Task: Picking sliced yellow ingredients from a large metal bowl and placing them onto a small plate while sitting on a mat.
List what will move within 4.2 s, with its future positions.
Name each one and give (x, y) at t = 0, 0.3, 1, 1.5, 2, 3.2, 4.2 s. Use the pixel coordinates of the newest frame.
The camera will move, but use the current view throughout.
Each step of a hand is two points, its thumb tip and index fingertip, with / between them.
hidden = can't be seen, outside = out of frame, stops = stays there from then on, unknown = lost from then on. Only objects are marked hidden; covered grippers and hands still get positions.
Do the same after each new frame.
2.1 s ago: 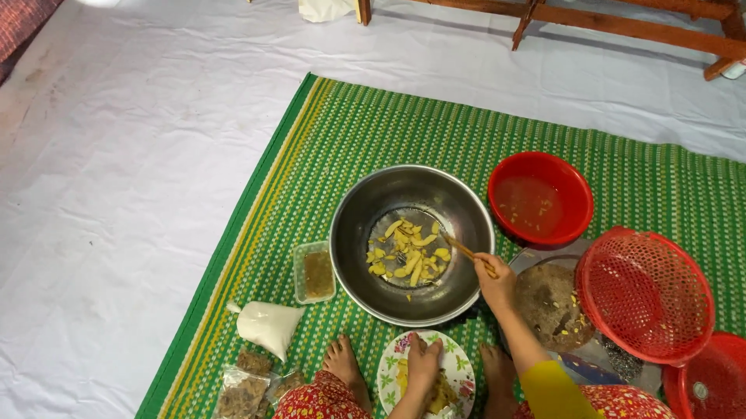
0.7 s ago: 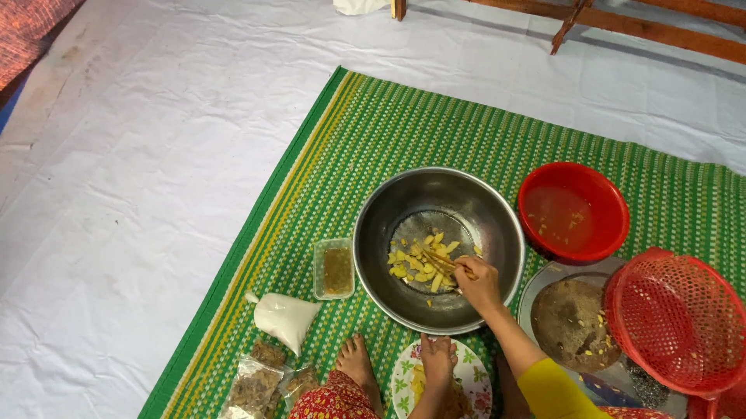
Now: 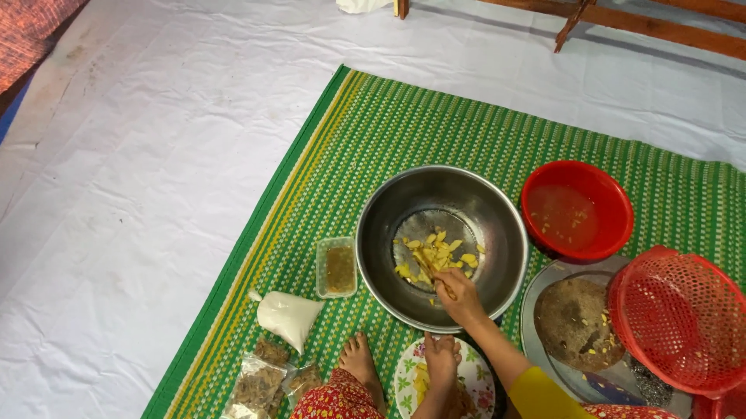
wooden chopsticks: (434, 275) (421, 274) (455, 286) (455, 287) (487, 274) (488, 285) (463, 279)
right hand: (438, 284)/(433, 275) (425, 287)/(423, 281) (460, 295)/(458, 285) (462, 297)/(459, 287) (492, 288)/(492, 279) (490, 303)/(489, 292) (474, 286)/(473, 274)

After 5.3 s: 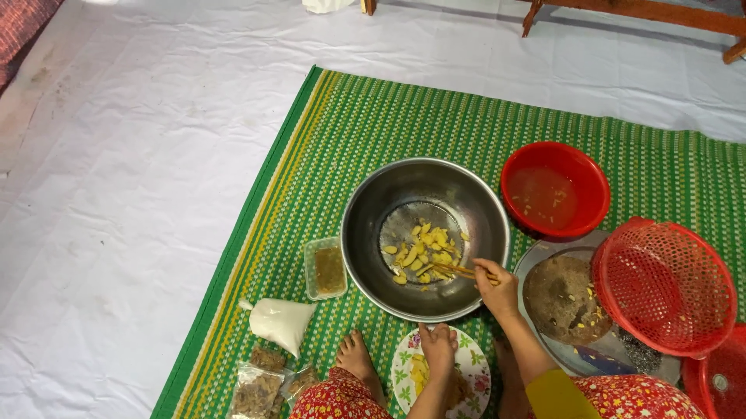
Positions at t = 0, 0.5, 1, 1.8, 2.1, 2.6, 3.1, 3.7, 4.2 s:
wooden chopsticks: (464, 271) (457, 272) (450, 263) (458, 264) (464, 246) (447, 262) (466, 256) (469, 267) (456, 280)
right hand: (477, 271)/(475, 260) (470, 269)/(467, 259) (465, 262)/(464, 250) (466, 267)/(466, 262) (471, 257)/(471, 251) (455, 270)/(453, 262) (470, 266)/(470, 257) (476, 278)/(475, 268) (462, 290)/(459, 279)

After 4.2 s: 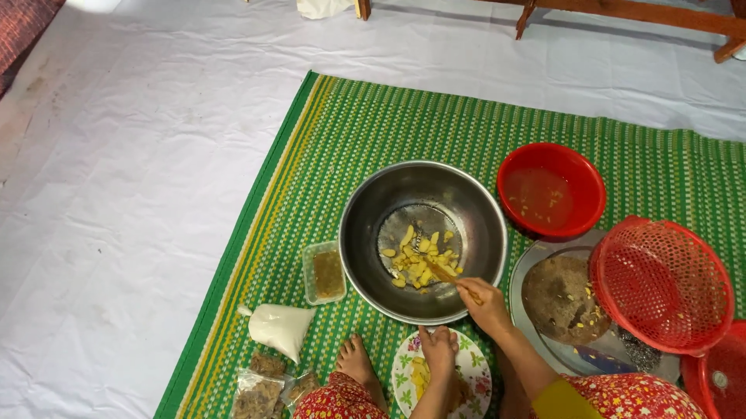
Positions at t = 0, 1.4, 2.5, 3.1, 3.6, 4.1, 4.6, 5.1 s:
wooden chopsticks: (453, 282) (458, 283) (434, 254) (437, 255) (408, 266) (461, 265) (452, 282) (449, 292)
right hand: (460, 291)/(456, 280) (461, 297)/(459, 288) (438, 270)/(436, 259) (441, 267)/(440, 260) (415, 279)/(412, 271) (465, 281)/(463, 270) (458, 294)/(454, 285) (459, 303)/(455, 291)

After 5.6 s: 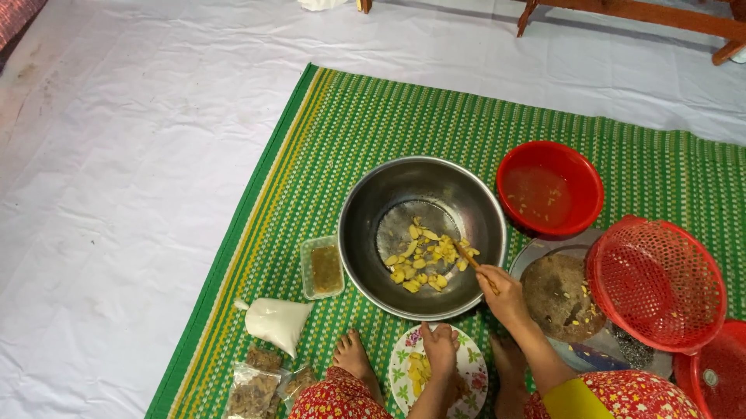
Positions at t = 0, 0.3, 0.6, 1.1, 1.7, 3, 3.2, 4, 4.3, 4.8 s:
wooden chopsticks: (476, 265) (466, 284) (435, 295) (455, 289) (477, 282) (457, 266) (447, 246) (440, 248) (453, 248) (453, 255)
left hand: (444, 328)/(426, 321) (443, 328)/(425, 320) (443, 329)/(425, 322) (442, 328)/(423, 321) (433, 345)/(411, 304) (452, 362)/(445, 329) (462, 366)/(457, 333) (472, 372)/(465, 344) (464, 372)/(459, 339) (466, 371)/(463, 338)
right hand: (478, 280)/(477, 269) (469, 291)/(467, 281) (443, 306)/(437, 296) (466, 299)/(465, 290) (480, 288)/(479, 281) (466, 276)/(464, 269) (456, 258)/(454, 251) (450, 258)/(448, 250) (461, 259)/(460, 252) (463, 266)/(463, 258)

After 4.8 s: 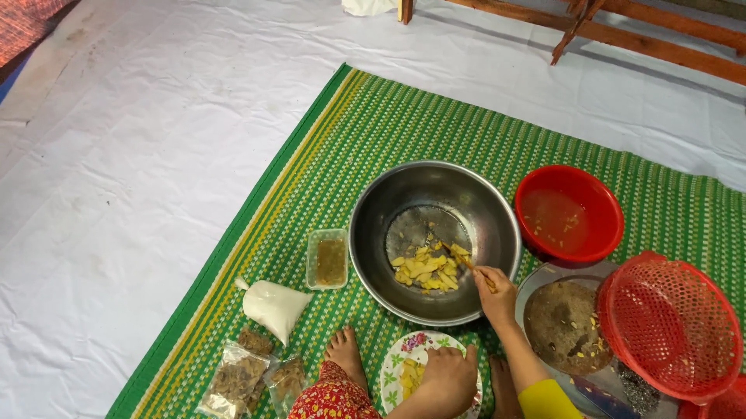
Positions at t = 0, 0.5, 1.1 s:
wooden chopsticks: (467, 264) (457, 277) (482, 274)
right hand: (476, 276)/(477, 269) (467, 287)/(465, 279) (479, 290)/(481, 280)

